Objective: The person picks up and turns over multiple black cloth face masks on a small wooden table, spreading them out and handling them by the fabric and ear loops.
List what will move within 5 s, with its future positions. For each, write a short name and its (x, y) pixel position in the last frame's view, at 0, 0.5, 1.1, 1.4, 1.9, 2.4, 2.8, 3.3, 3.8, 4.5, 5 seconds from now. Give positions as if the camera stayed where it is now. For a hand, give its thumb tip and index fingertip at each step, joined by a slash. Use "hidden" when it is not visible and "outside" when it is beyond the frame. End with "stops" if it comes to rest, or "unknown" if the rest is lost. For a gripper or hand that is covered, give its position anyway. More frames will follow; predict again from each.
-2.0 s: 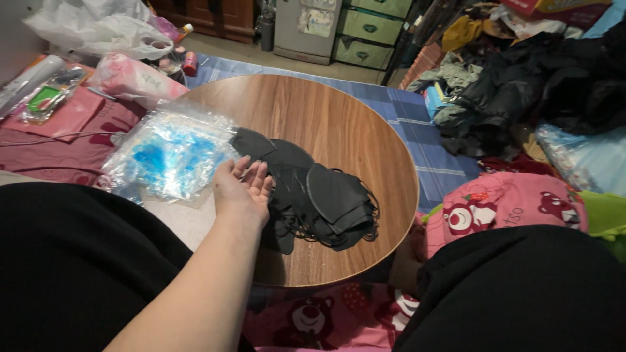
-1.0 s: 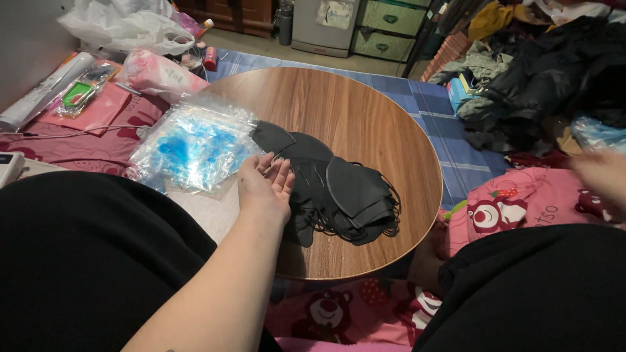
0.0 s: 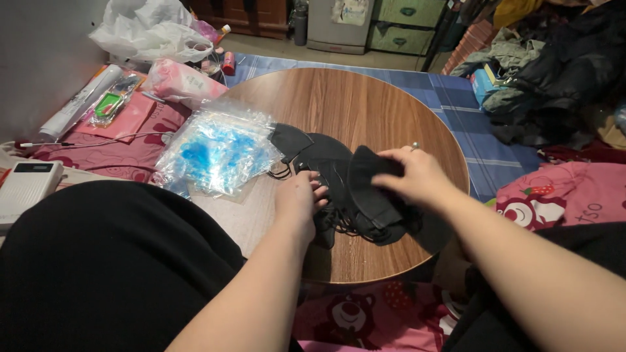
black cloth face mask: (372, 183) (345, 177) (294, 165) (303, 169) (310, 172) (313, 174) (314, 173) (328, 143) hidden hidden hidden
black cloth face mask: hidden hidden (381, 195) (381, 195) (378, 196) (377, 193) (383, 170) (358, 175) (358, 175) (359, 178) (333, 153)
left hand: (309, 175)/(316, 176) (325, 137)/(341, 156) (272, 141)/(278, 152) (277, 143)/(282, 155) (287, 145)/(290, 160) (292, 145)/(293, 160) (292, 145)/(292, 160) (335, 134)/(344, 149) (348, 126)/(361, 153) (360, 148)/(367, 158) (336, 134)/(340, 148)
right hand: (372, 189)/(379, 153) (358, 159)/(358, 158) (377, 165)/(378, 154) (374, 201)/(382, 161) (375, 203)/(381, 170) (378, 197)/(389, 173) (392, 158)/(401, 148) (369, 152)/(370, 132) (362, 157)/(367, 148) (361, 156)/(372, 149) (373, 150)/(376, 148)

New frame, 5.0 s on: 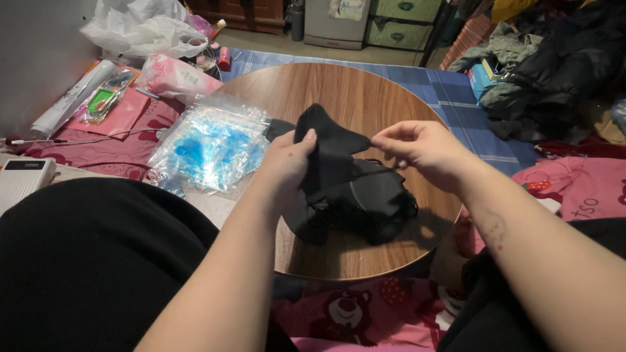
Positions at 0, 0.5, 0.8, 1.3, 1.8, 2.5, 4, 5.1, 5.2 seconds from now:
black cloth face mask: (328, 149) (319, 156) (317, 159) (319, 163) (325, 159) hidden hidden hidden hidden
black cloth face mask: (379, 193) (379, 193) (371, 186) (371, 187) (383, 151) (365, 171) (318, 153) (313, 154) (312, 155)
black cloth face mask: hidden hidden hidden hidden hidden hidden (376, 191) (364, 183) (363, 182)
left hand: (331, 129)/(336, 143) (302, 128)/(304, 140) (305, 131)/(306, 144) (304, 135)/(306, 147) (322, 134)/(323, 146) (353, 123)/(365, 152) (310, 130)/(312, 137) (304, 131)/(299, 139) (304, 131)/(299, 139)
right hand: (369, 146)/(372, 143) (367, 197)/(371, 160) (373, 193)/(378, 156) (377, 190)/(379, 159) (385, 134)/(397, 114) (357, 159)/(367, 151) (378, 160)/(386, 154) (368, 199)/(380, 165) (369, 200)/(379, 168)

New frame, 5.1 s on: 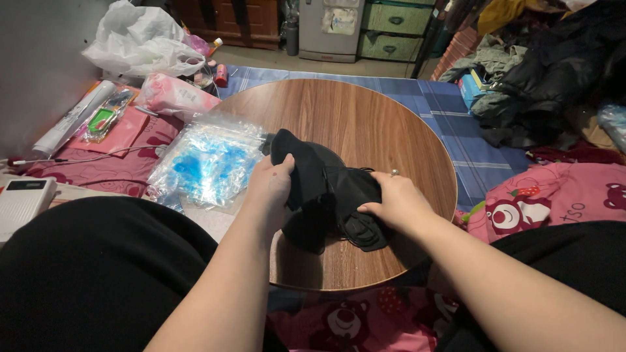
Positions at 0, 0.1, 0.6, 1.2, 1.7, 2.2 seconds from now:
black cloth face mask: (304, 170) (303, 171) (303, 170) (321, 156) (332, 166) hidden
black cloth face mask: (358, 194) (357, 193) (362, 192) (348, 175) (362, 179) (355, 190)
left hand: (297, 147)/(292, 154) (297, 147)/(293, 154) (298, 147)/(295, 154) (327, 154)/(339, 161) (348, 164)/(356, 167) (351, 159)/(358, 168)
right hand: (363, 209)/(373, 176) (363, 210)/(372, 179) (379, 179)/(388, 173) (340, 178)/(340, 160) (355, 159)/(366, 145) (346, 167)/(352, 167)

